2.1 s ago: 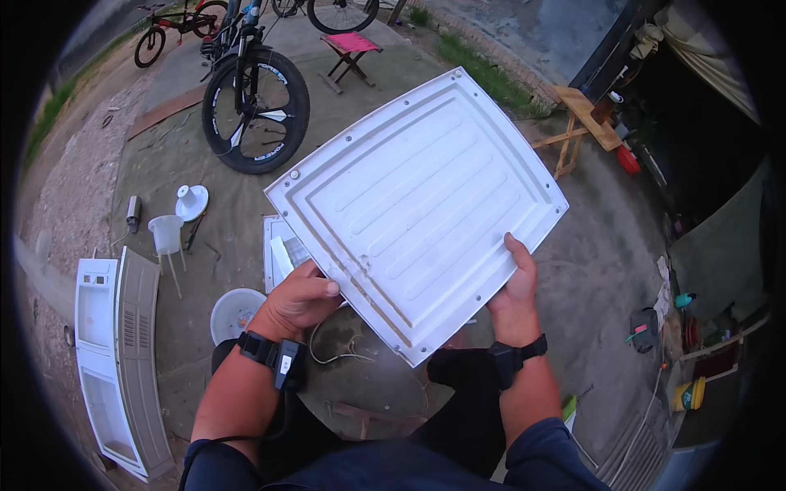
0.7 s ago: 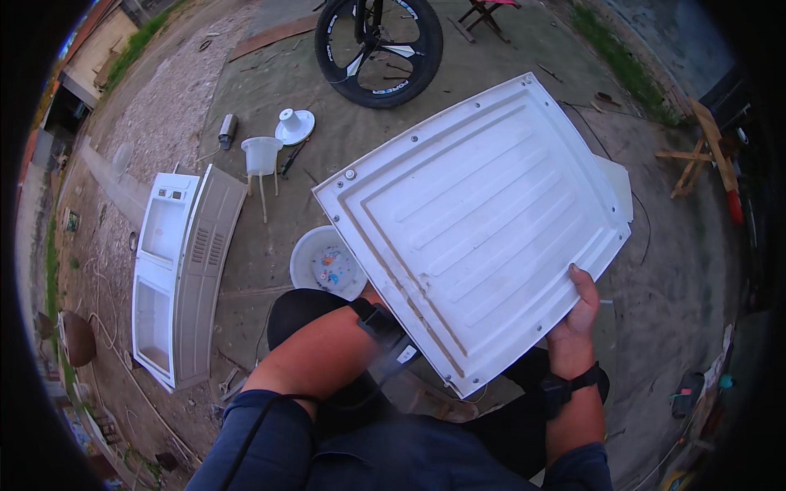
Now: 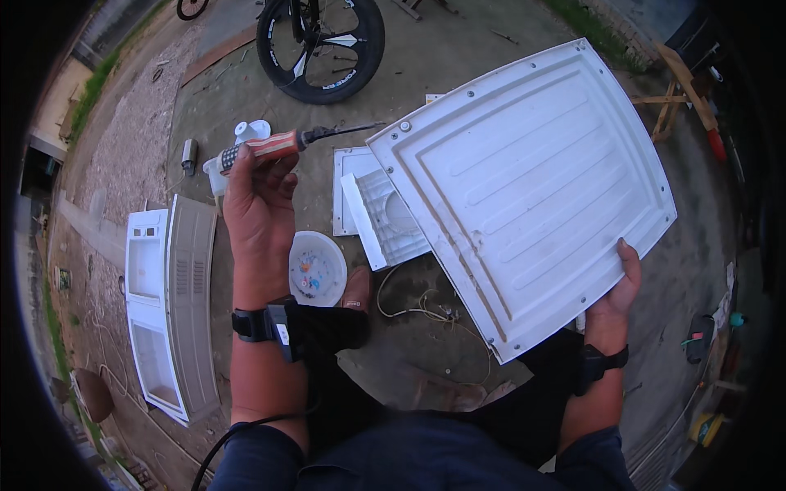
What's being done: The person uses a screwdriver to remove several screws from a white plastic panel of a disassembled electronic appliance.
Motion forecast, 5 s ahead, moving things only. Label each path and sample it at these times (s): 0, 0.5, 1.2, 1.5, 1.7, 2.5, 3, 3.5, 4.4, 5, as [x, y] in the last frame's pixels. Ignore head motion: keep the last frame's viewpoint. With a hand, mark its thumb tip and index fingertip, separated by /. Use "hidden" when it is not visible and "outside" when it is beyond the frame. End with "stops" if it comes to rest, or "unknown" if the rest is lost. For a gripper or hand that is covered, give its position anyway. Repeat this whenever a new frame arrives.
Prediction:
white ribbed plastic panel: [528, 196] [527, 196] [525, 196] [542, 198] [516, 217] [495, 233] [494, 233] [489, 232] [487, 236] [484, 246]
screwdriver with stars-and-stripes handle: [290, 142] [300, 146] [297, 143] [320, 145] [310, 137] [323, 140] [314, 141] [316, 145] [357, 192] [414, 171]
left hand: [238, 152]/[258, 141] [251, 150]/[266, 143] [246, 152]/[267, 142] [281, 149]/[284, 139] [275, 143]/[272, 134] [295, 143]/[288, 136] [281, 142]/[278, 138] [288, 142]/[277, 140] [341, 167]/[332, 166] [366, 160]/[347, 140]

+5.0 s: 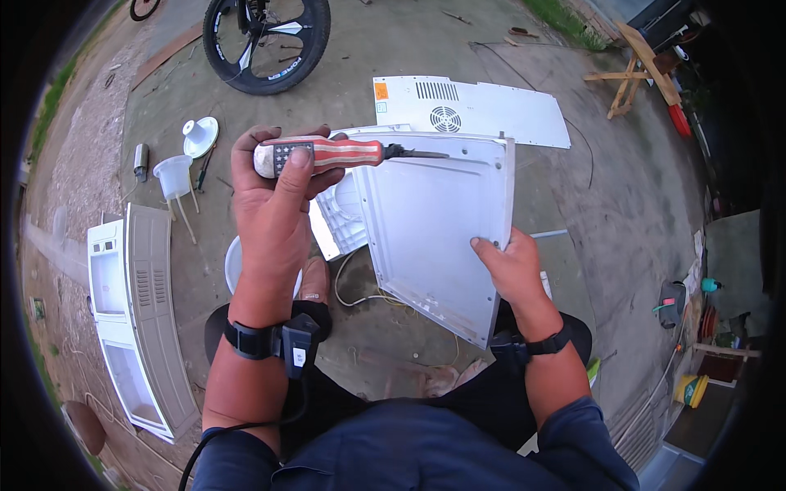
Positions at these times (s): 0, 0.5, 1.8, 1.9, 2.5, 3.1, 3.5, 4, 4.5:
white ribbed plastic panel: [436, 227] [430, 233] [456, 219] [456, 219] [461, 215] [461, 213] [465, 212] [462, 214] [451, 211]
screwdriver with stars-and-stripes handle: [350, 153] [365, 155] [398, 183] [398, 184] [398, 184] [393, 192] [391, 200] [387, 215] [388, 226]
small metal screw: [464, 151] [464, 151] [468, 154] [468, 153] [467, 150] [462, 151] [459, 154] [450, 160] [436, 168]
left hand: [296, 146]/[279, 127] [321, 149]/[298, 131] [367, 204]/[348, 188] [367, 203]/[350, 188] [369, 209]/[351, 185] [367, 199]/[358, 183] [377, 215]/[361, 192] [396, 234]/[380, 211] [400, 232]/[388, 227]
right hand: [475, 241]/[477, 232] [468, 243]/[470, 235] [484, 234]/[486, 229] [484, 234]/[486, 229] [489, 230]/[490, 228] [492, 229]/[494, 224] [495, 229]/[495, 215] [492, 232]/[489, 217] [486, 234]/[487, 220]

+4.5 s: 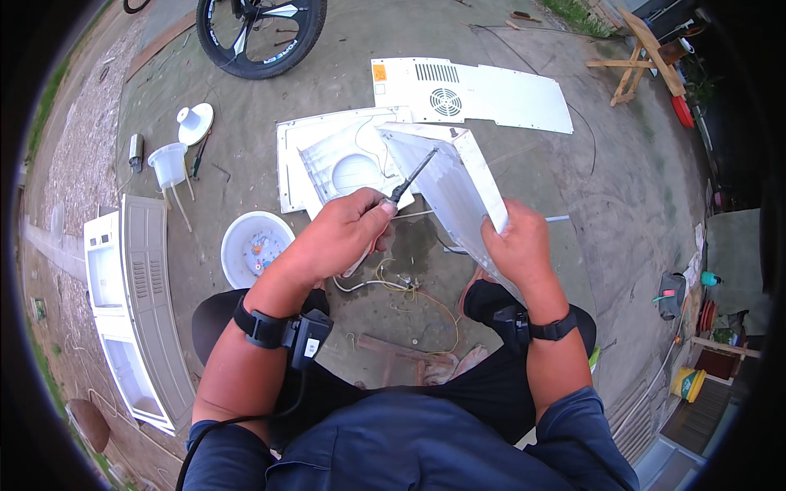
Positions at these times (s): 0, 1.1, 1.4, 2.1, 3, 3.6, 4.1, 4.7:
white ribbed plastic panel: [452, 194] [439, 217] [436, 220] [451, 201] [445, 210] [443, 211] stops
screwdriver with stars-and-stripes handle: [387, 209] [378, 196] [377, 197] [223, 204] [389, 188] [391, 189] [398, 187] [392, 210]
small metal screw: [437, 149] [402, 176] [400, 175] hidden hidden hidden hidden hidden
left hand: [399, 215]/[387, 210] [407, 181]/[395, 177] [403, 177]/[398, 183] [237, 202]/[228, 201] [407, 190]/[396, 184] [404, 189]/[394, 183] [403, 192]/[393, 188] [410, 197]/[408, 207]
right hand: [488, 218]/[489, 204] [463, 235]/[465, 223] [461, 240]/[460, 222] [491, 212]/[492, 210] [470, 222]/[472, 216] [467, 224]/[471, 222] [468, 228]/[467, 214] [467, 230]/[465, 212]

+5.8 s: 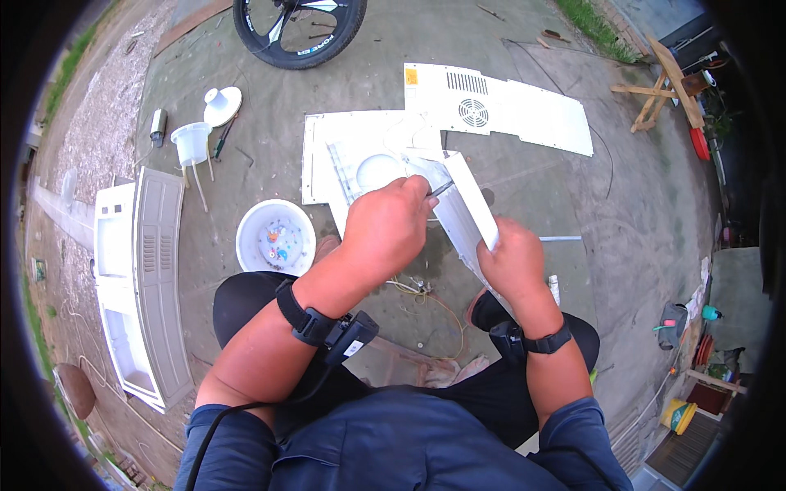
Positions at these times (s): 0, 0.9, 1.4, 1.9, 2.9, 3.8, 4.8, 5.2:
white ribbed plastic panel: [464, 215] [458, 209] [454, 212] [451, 213] [448, 215] [463, 215] [492, 211] [489, 211]
screwdriver with stars-and-stripes handle: [424, 200] [405, 226] [392, 256] [388, 257] [387, 229] [390, 252] [449, 198] [447, 192]
small metal screw: [453, 183] [449, 191] [444, 197] [438, 200] hidden [498, 155] [498, 155] [516, 149]
left hand: [431, 203]/[418, 201] [428, 202]/[424, 213] [432, 207]/[432, 220] [430, 211]/[423, 219] [427, 208]/[417, 209] [398, 208]/[407, 226] [432, 235]/[439, 192] [428, 229]/[435, 187]
right hand: [485, 241]/[484, 224] [485, 244]/[483, 224] [485, 249]/[484, 229] [478, 251]/[482, 239] [482, 254]/[479, 231] [503, 227]/[503, 215] [525, 221]/[524, 215] [522, 222]/[521, 216]

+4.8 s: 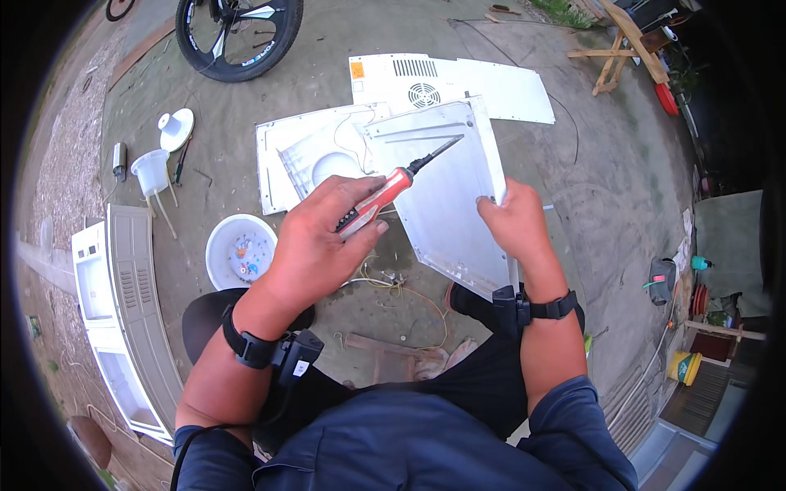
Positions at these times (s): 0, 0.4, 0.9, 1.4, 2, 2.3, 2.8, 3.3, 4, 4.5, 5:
white ribbed plastic panel: [447, 194] [444, 194] [445, 195] [447, 197] [446, 194] [445, 197] [436, 193] [422, 217] [421, 218] [417, 218] [432, 191]
screwdriver with stars-and-stripes handle: [391, 188] [387, 182] [387, 173] [380, 178] [376, 195] [373, 205] [363, 210] [365, 191] [361, 193] [348, 189] [232, 221]
small metal screw: [469, 124] [464, 126] [461, 128] [459, 131] [450, 136] [441, 143] [431, 144] [401, 182] [400, 185] [388, 179] hidden
left hand: [378, 228]/[379, 183] [374, 223]/[374, 179] [364, 215]/[379, 182] [362, 203]/[360, 178] [362, 198]/[355, 186] [365, 203]/[367, 198] [387, 222]/[376, 216] [391, 176]/[394, 183] [386, 179]/[387, 182] [378, 177]/[376, 175] [241, 200]/[237, 203]
right hand: [484, 199]/[482, 192] [480, 200]/[479, 194] [479, 202]/[479, 196] [479, 205]/[479, 199] [477, 204]/[478, 195] [473, 206]/[476, 198] [469, 208]/[469, 198] [439, 229]/[436, 215] [442, 227]/[440, 217] [439, 232]/[433, 216] [474, 201]/[481, 191]

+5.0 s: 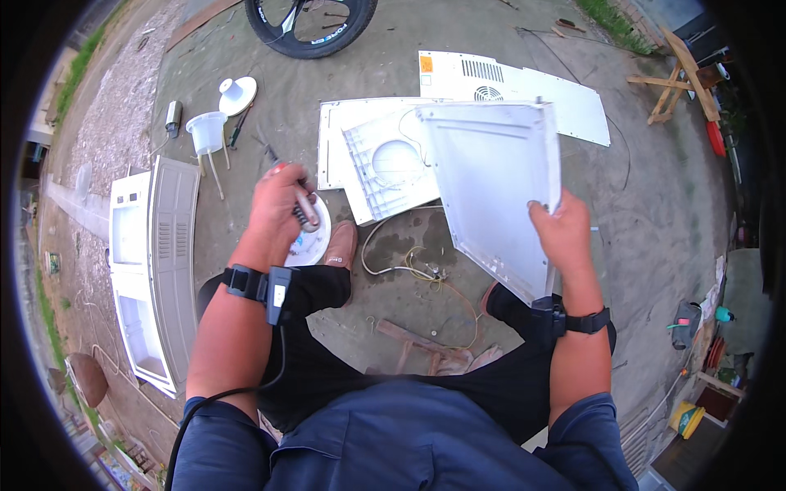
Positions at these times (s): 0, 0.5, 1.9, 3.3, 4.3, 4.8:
white ribbed plastic panel: [494, 190] [496, 173] [466, 209] [489, 200] [488, 207] [486, 207]
screwdriver with stars-and-stripes handle: [292, 187] [328, 158] [387, 149] [452, 190] [443, 224] [439, 229]
left hand: [306, 168]/[301, 170] [342, 138]/[340, 130] [412, 171]/[390, 145] [442, 216]/[452, 187] [461, 215]/[454, 213] [460, 219]/[453, 220]
right hand: [532, 206]/[539, 198] [558, 200]/[556, 188] [499, 203]/[508, 197] [510, 190]/[527, 196] [509, 198]/[524, 201] [506, 199]/[522, 201]

